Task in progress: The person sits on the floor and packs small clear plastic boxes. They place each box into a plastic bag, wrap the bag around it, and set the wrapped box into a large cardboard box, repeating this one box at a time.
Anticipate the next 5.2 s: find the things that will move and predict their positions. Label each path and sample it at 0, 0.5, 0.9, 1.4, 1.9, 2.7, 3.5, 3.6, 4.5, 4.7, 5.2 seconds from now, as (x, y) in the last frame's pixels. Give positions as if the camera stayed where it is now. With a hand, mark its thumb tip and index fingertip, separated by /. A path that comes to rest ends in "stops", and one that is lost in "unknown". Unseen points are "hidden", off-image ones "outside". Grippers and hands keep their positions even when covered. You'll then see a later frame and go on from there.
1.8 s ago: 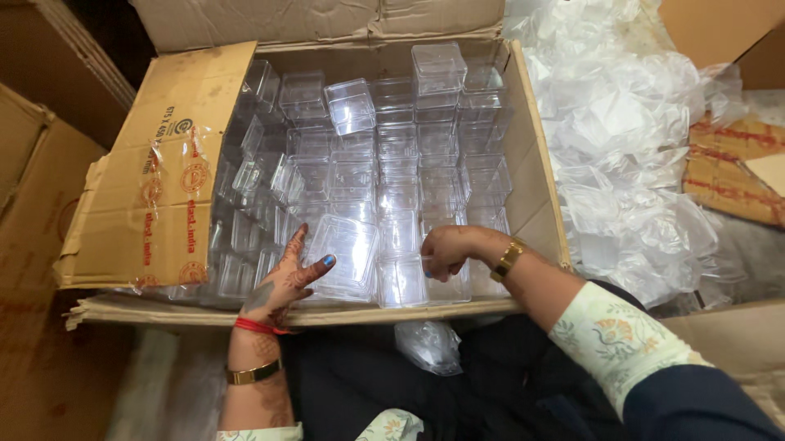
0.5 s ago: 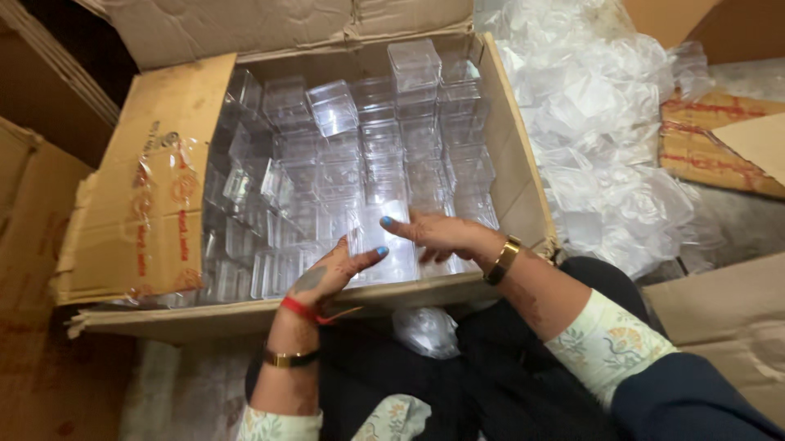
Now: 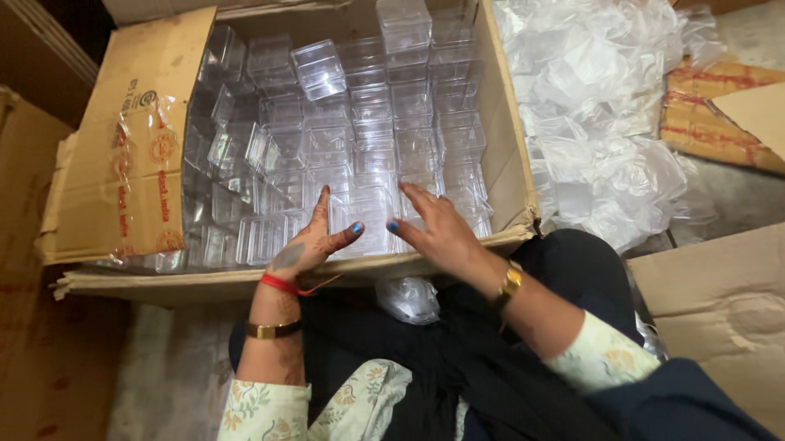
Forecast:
crumpled translucent plastic bag: (408, 300) (400, 297) (398, 291) (450, 301) (481, 320) (479, 287) (469, 369) (456, 383) (391, 232) (375, 239) (428, 292)
left hand: (361, 228)/(324, 185) (303, 222)/(282, 193) (385, 321)/(374, 296) (453, 340)/(432, 289) (467, 342)/(457, 301) (420, 246)/(420, 242) (355, 303)/(358, 319) (369, 306)/(372, 324) (315, 205)/(318, 181) (322, 246)/(321, 214) (384, 262)/(391, 244)
right hand: (396, 226)/(409, 187) (400, 319)/(409, 276) (409, 296)/(395, 281) (476, 281)/(467, 261) (491, 303)/(484, 266) (486, 282)/(479, 261) (480, 311)/(456, 313) (457, 338)/(436, 315) (388, 192)/(386, 164) (407, 254)/(405, 223) (463, 230)/(464, 213)

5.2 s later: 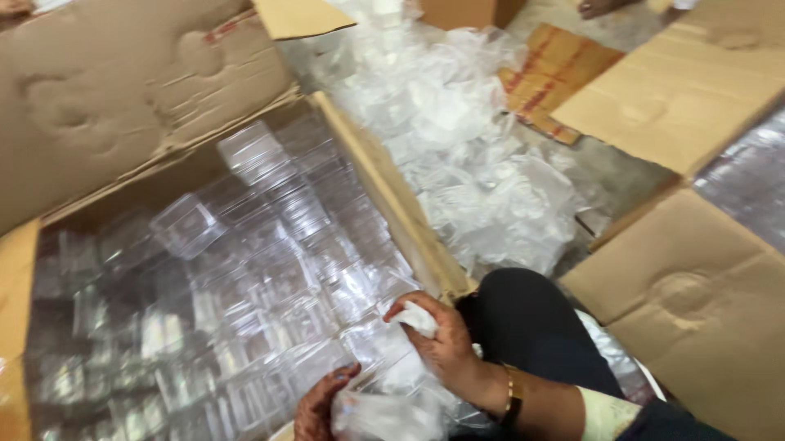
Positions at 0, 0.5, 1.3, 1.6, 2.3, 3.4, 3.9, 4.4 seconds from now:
crumpled translucent plastic bag: (399, 398) (417, 374) (451, 425) (451, 377) (447, 353) (481, 380) (513, 286) outside
left hand: (344, 377)/(344, 353) (349, 369)/(343, 337) (348, 339)/(344, 313) (353, 340)/(350, 314) (373, 345)/(376, 323) (363, 400)/(334, 383) (341, 420)/(307, 405) (408, 400)/(401, 384)
right hand: (401, 326)/(394, 310) (440, 354)/(433, 322) (451, 364)/(432, 342) (445, 319)/(443, 299) (443, 305)/(429, 285) (510, 342)/(472, 326) (520, 214)/(551, 183) (454, 383)/(429, 367)

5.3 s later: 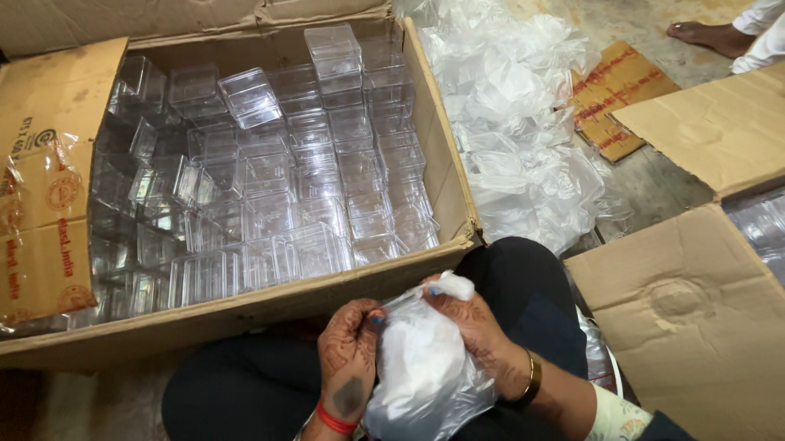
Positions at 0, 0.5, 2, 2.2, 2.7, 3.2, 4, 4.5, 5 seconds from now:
crumpled translucent plastic bag: (423, 365) (387, 362) (380, 341) (388, 350) (557, 222) (467, 288) (424, 394) (427, 387) (426, 368)
clear plastic box: hidden hidden hidden hidden hidden hidden (321, 231) (319, 230) (284, 161)
left hand: (380, 312)/(383, 314) (279, 313)/(292, 299) (310, 292)/(309, 272) (325, 300)/(324, 293) (275, 271)/(266, 272) (310, 267)/(279, 232) (317, 226)/(304, 217) (331, 244)/(326, 208) (304, 174)/(268, 144)
right hand: (429, 296)/(425, 291) (400, 317)/(397, 309) (398, 300)/(386, 278) (417, 368)/(399, 329) (586, 176)/(589, 174) (449, 259)/(435, 250) (393, 376)/(401, 373) (391, 366)/(369, 352) (373, 352)/(355, 344)

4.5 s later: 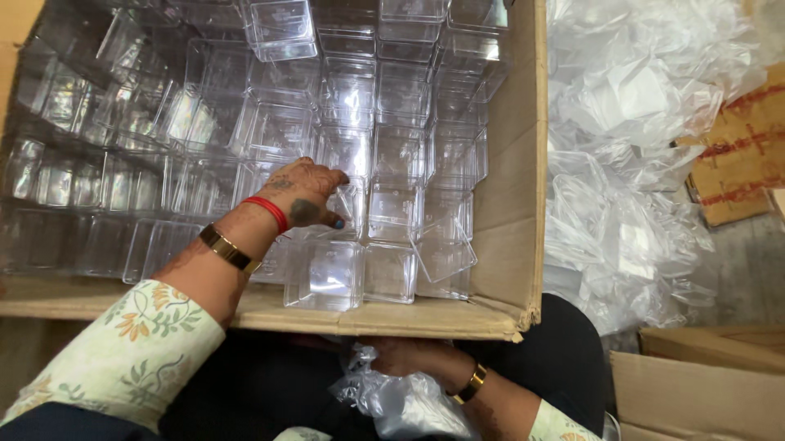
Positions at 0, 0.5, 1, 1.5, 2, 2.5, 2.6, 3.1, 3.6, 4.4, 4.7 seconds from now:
crumpled translucent plastic bag: (402, 399) (407, 387) outside outside outside outside outside outside outside (375, 434) (376, 412)
clear plastic box: (331, 206) (305, 125) (311, 371) (346, 372) (392, 368) (381, 347) (382, 346) (384, 348) (376, 349) (295, 231) (324, 248)
left hand: (341, 227)/(346, 179) (327, 151)/(288, 93) (271, 388)/(289, 290) (224, 322)/(247, 285) (395, 437)/(352, 307) (383, 421)/(329, 304) (382, 421)/(327, 300) (380, 428)/(323, 306) (384, 424)/(329, 303) (314, 273)/(306, 194) (321, 281)/(346, 214)
right hand: (371, 365)/(353, 342) (356, 352)/(339, 337) outside/(326, 307) (433, 429)/(392, 275) (465, 398)/(418, 261) outside/(414, 285) outside/(411, 287) outside/(415, 294) outside/(409, 295) (319, 415)/(308, 366) (321, 411)/(309, 372)

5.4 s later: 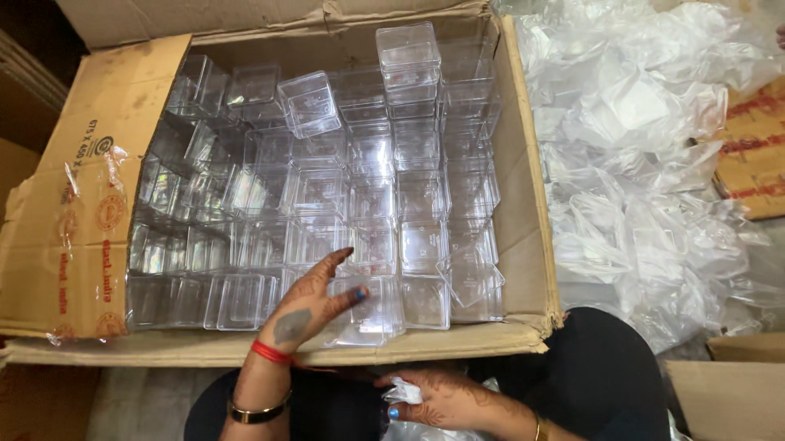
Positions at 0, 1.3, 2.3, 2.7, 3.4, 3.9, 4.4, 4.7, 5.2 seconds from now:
crumpled translucent plastic bag: (423, 426) (435, 428) (448, 425) outside outside (418, 379) outside outside (393, 423)
left hand: (363, 291)/(348, 249) (352, 249)/(312, 214) (332, 286)/(286, 241) (410, 416)/(398, 366) (373, 396)/(379, 396) (376, 318)/(385, 322) (357, 409)/(366, 414) (392, 393)/(398, 384) (267, 352)/(282, 346)
right hand: (393, 417)/(382, 385) (398, 405)/(394, 364) (406, 372)/(397, 349) (430, 400)/(415, 378) (449, 368)/(438, 359) (441, 375)/(428, 371) (422, 397)/(415, 376) (410, 418)/(410, 391) (420, 374)/(414, 363)

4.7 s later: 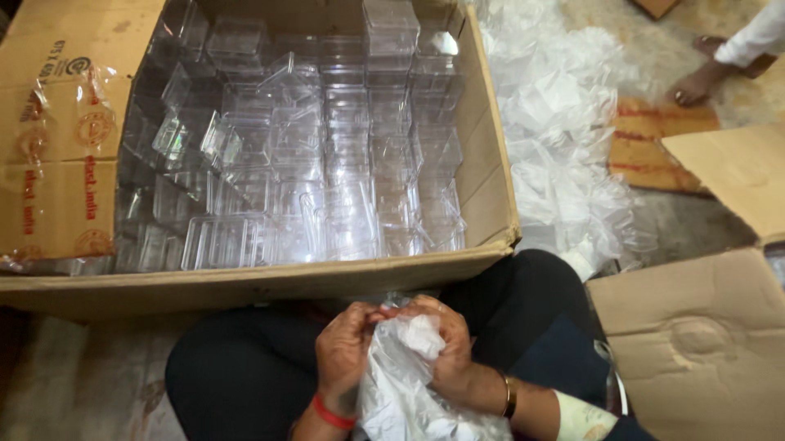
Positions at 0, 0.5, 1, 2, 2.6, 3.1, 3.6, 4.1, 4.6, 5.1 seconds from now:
clear plastic box: (335, 224) (335, 224) (335, 224) (335, 224) (335, 224) (335, 224) (361, 246) (353, 250) (364, 251) (389, 315)
crumpled translucent plastic bag: (411, 382) (379, 346) (363, 267) (391, 354) (531, 266) (529, 287) (437, 378) (448, 383) (467, 351) (470, 365)
small clear plastic wrapper: hidden hidden hidden hidden (393, 320) (393, 320) (386, 333) (389, 352) (419, 321) (428, 310)
left hand: (378, 319)/(382, 314) (256, 285)/(273, 279) (300, 208)/(302, 188) (301, 315)/(301, 304) (287, 246)/(285, 242) (324, 237)/(285, 194) (353, 245)/(364, 223) (345, 257)/(369, 227) (277, 230)/(328, 186) (382, 309)/(356, 288)
right hand: (393, 342)/(392, 319) (400, 305)/(393, 299) (368, 211)/(368, 182) (416, 344)/(399, 291) (548, 199)/(583, 188) (564, 215)/(562, 207) (409, 358)/(401, 346) (413, 363)/(415, 350) (446, 317)/(441, 307) (454, 328)/(426, 310)

